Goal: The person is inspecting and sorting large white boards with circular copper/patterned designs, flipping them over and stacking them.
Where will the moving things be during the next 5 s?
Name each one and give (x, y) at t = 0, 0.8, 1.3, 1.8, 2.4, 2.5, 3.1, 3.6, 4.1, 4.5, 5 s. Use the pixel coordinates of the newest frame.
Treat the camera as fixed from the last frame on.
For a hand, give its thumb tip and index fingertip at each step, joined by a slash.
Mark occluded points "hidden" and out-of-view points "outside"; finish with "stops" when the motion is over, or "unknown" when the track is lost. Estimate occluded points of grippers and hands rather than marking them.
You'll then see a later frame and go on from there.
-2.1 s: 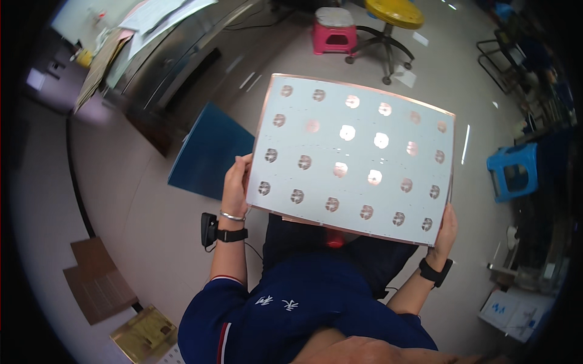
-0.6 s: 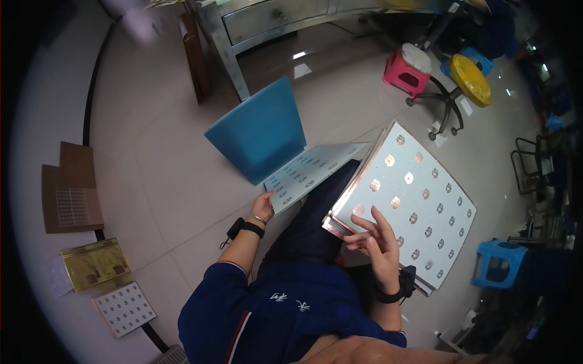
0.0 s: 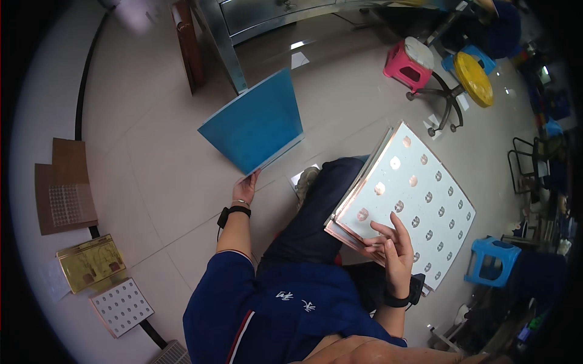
blue board: (255, 123) (264, 128) (270, 129) (267, 118) (274, 125) (274, 123) (265, 122) (271, 119) (268, 117) (260, 113) (265, 112)
left hand: (244, 174)/(251, 169) (215, 123)/(210, 122) (220, 137)/(220, 136) (219, 114)/(211, 115) (225, 123)/(224, 124) (227, 125)/(227, 124) (213, 123)/(216, 126) (226, 115)/(228, 120) (220, 109)/(222, 116) (212, 106)/(215, 111) (209, 117)/(198, 120)
right hand: (389, 239)/(392, 214) (380, 243)/(379, 222) (387, 246)/(385, 227) (387, 241)/(384, 225) (391, 239)/(388, 223) (392, 239)/(388, 223) (395, 237)/(390, 224) (394, 238)/(390, 224) (395, 238)/(391, 225) (396, 238)/(393, 225) (425, 252)/(425, 239)

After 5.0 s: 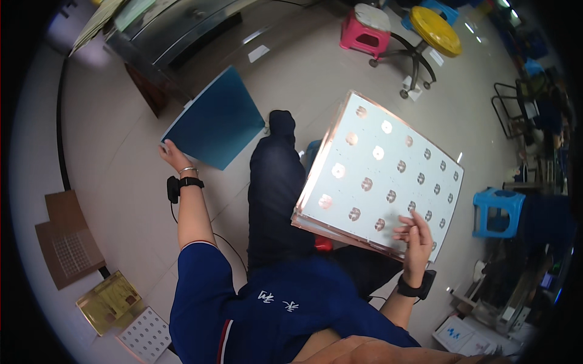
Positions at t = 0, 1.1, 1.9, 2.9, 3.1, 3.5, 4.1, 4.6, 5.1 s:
blue board: (217, 119) (236, 121) stops
white board with copper circles: (390, 173) (391, 178) (392, 179) (409, 138) (405, 139) (409, 177) (437, 155) (422, 158) (396, 154)
left hand: (168, 139)/(161, 143) (318, 167)/(318, 152) (295, 147)/(298, 139) (330, 152)/(343, 127) (365, 178)/(358, 142) (361, 160)/(369, 138) (367, 189)/(368, 168) (328, 164)/(332, 146) (276, 155)/(303, 141)
right hand: (412, 227)/(409, 212) (433, 233)/(442, 223) (454, 227)/(452, 217) (439, 212)/(434, 197) (434, 218)/(427, 203) (448, 229)/(441, 210) (445, 224)/(446, 207) (482, 238)/(479, 220) (469, 202)/(456, 192)

